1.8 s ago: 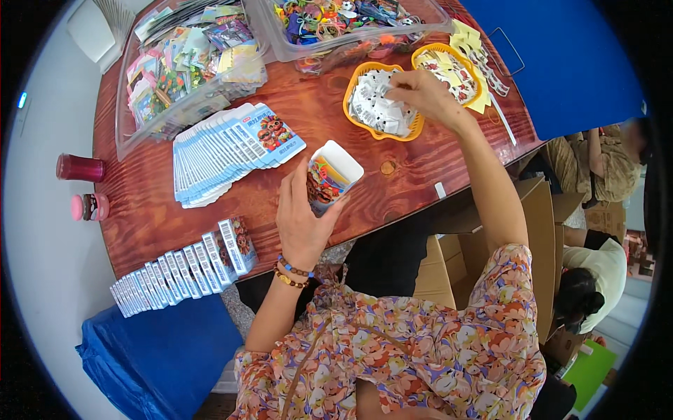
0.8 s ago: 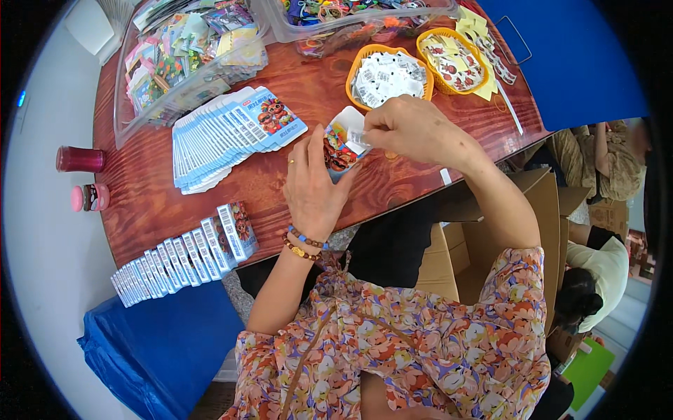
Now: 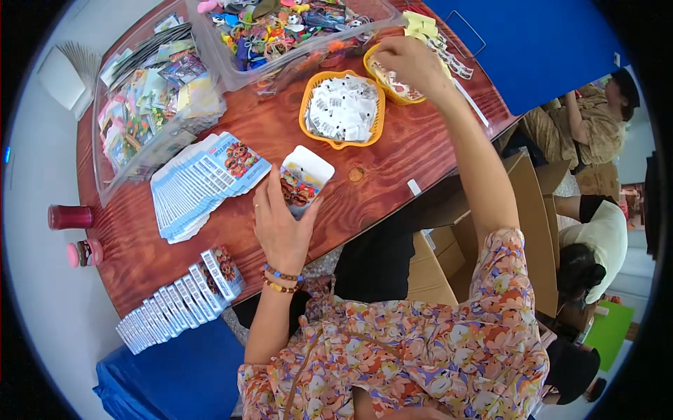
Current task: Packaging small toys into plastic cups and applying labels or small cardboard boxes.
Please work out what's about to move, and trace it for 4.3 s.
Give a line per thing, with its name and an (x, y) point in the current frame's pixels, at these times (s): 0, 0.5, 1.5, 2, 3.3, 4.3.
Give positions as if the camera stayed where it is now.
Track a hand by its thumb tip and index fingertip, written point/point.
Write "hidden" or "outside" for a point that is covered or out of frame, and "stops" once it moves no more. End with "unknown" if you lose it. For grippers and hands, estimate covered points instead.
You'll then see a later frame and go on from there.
blue cartoon-printed box: (302, 181) (302, 182) (301, 195) (279, 201) (297, 220) (293, 220)
left hand: (315, 201)/(273, 167) (318, 204)/(273, 169) (315, 213)/(271, 183) (311, 207)/(257, 194) (290, 225)/(283, 211) (293, 225)/(278, 198)
right hand: (370, 65)/(373, 67) (409, 68)/(413, 70) (331, 141)/(333, 144) (304, 188)/(304, 180) (316, 209)/(302, 201) (322, 207)/(296, 201)

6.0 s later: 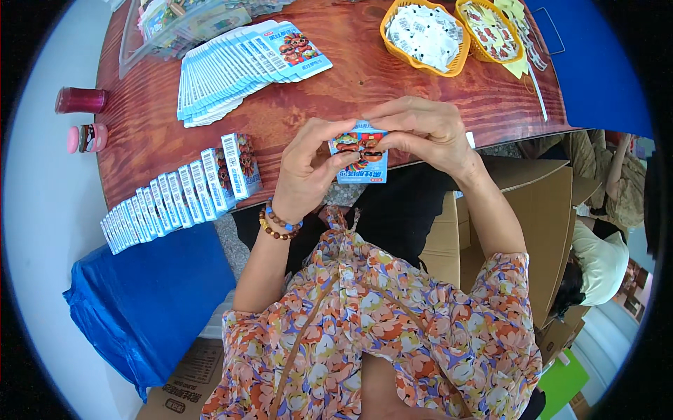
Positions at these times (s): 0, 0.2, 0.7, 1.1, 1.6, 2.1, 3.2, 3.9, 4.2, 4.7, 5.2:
blue cartoon-printed box: (361, 152) (355, 154) (287, 142) (264, 169) (260, 167) stops
blue cartoon-printed box: (298, 51) (298, 51) (298, 51) (292, 54) (307, 72) (369, 132) (365, 153) (375, 175) (378, 180) (377, 171) (380, 178)
left hand: (351, 159)/(352, 120) (348, 162)/(341, 115) (286, 143)/(279, 120) (259, 150)/(252, 136) (286, 129)/(256, 93) (341, 132)/(338, 93) (355, 163)/(340, 108) (362, 181)/(360, 135) (367, 184)/(351, 128) (366, 173)/(359, 120) (370, 176)/(369, 134)
right hand: (386, 143)/(372, 120) (383, 158)/(368, 116) (320, 132)/(310, 117) (324, 79)/(314, 58) (367, 91)/(356, 74) (406, 98)/(404, 93) (394, 138)/(388, 125) (397, 127)/(384, 127) (396, 142)/(378, 133) (395, 148)/(378, 121) (397, 149)/(384, 136)

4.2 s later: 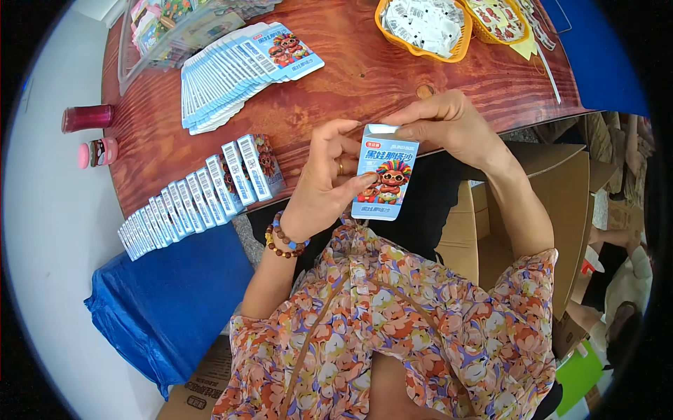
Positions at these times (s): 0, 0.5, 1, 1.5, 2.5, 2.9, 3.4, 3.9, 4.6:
blue cartoon-printed box: (385, 174) (383, 165) (388, 172) (384, 134) (348, 121) (307, 105) (318, 93) (343, 98) (348, 100)
silver foil card pack: hidden hidden hidden hidden hidden outside (341, 52) (356, 77) (354, 97)
left hand: (374, 179)/(354, 122) (373, 167)/(361, 113) (377, 170)/(374, 126) (398, 154)/(345, 98) (379, 152)/(329, 94) (352, 134)/(291, 90) (355, 111)/(297, 69) (362, 115)/(311, 69) (365, 128)/(324, 84)
right hand: (401, 134)/(382, 125) (402, 140)/(381, 112) (403, 140)/(389, 127) (379, 132)/(363, 133) outside outside (379, 25)/(384, 34) (375, 65)/(391, 73) outside

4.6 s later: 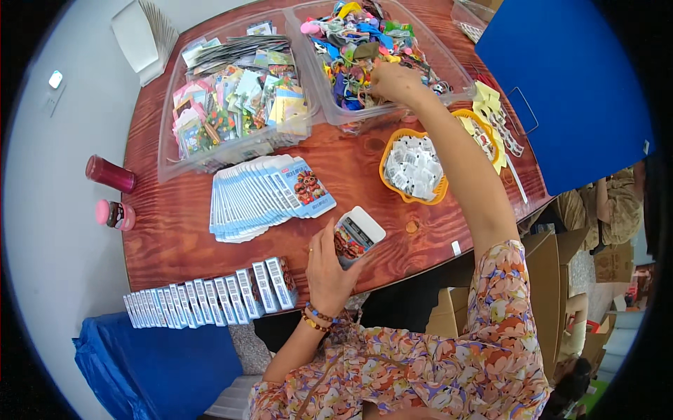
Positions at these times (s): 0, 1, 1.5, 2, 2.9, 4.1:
blue cartoon-printed box: (354, 238) (355, 218) (358, 223) (357, 228) (360, 238) (380, 227)
silver foil card pack: (356, 232) (357, 213) (359, 218) (360, 223) (362, 234) (385, 223)
left hand: (363, 255)/(335, 220) (364, 236)/(330, 202) (368, 241)/(333, 205) (369, 247)/(335, 211) (371, 259)/(339, 217) (386, 245)/(359, 205)
right hand: (375, 84)/(382, 79) (389, 143)/(389, 143) (401, 90)/(404, 84) (390, 92)/(391, 88) (402, 207)/(394, 191) (396, 210)/(400, 209)

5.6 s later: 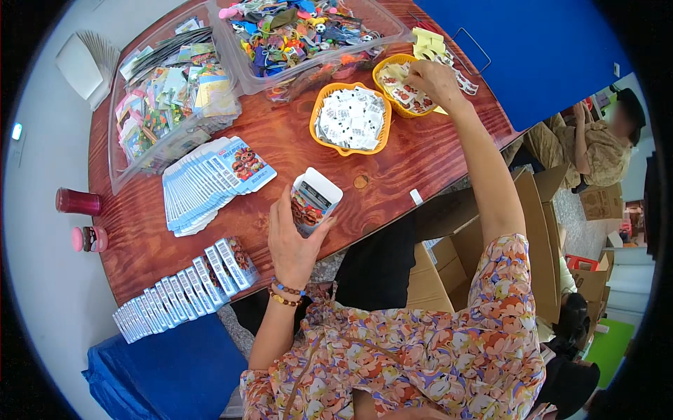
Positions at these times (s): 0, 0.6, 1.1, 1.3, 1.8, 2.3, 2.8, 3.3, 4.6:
blue cartoon-printed box: hidden (317, 196) (322, 198) (326, 201) (328, 211) (332, 222) (330, 220) (328, 217) (335, 234)
silver foil card pack: hidden (317, 187) (322, 193) (326, 192) (329, 205) (331, 213) hidden hidden hidden
right hand: (412, 75)/(415, 72) (331, 184)/(336, 182) (335, 209)/(331, 188) (340, 204)/(339, 176) (349, 213)/(340, 197) (347, 219)/(340, 213) (343, 209)/(329, 200) (350, 209)/(326, 199) (355, 218)/(339, 209)

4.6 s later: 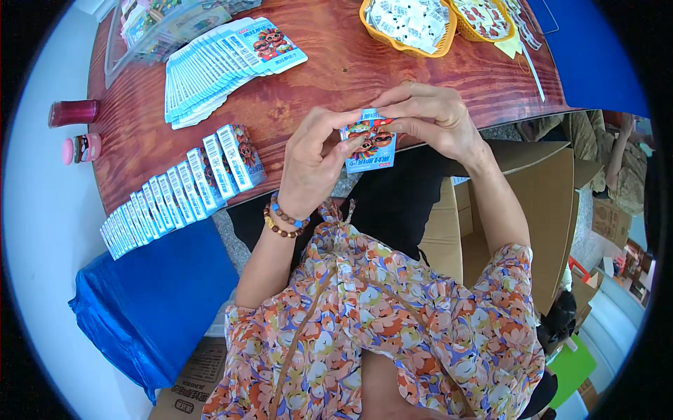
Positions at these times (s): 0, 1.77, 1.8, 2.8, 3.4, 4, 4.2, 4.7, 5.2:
blue cartoon-printed box: (369, 142) (249, 157) stops
blue cartoon-printed box: (272, 45) (288, 61) (291, 73) (346, 103) (364, 131) (374, 155) (375, 165) (376, 170) (381, 166)
left hand: (354, 142)/(357, 114) (297, 110)/(256, 80) (299, 107)/(261, 78) (357, 137)/(318, 86) (355, 144)/(336, 100) (359, 164)/(352, 124) (362, 170)/(354, 128) (367, 172)/(351, 125) (368, 165)/(360, 115)
right hand: (395, 128)/(379, 113) (351, 64)/(337, 46) (359, 78)/(344, 60) (387, 92)/(385, 74) (386, 125)/(381, 98) (397, 112)/(387, 110) (396, 121)/(393, 124) (392, 136)/(374, 127) (396, 142)/(377, 114)

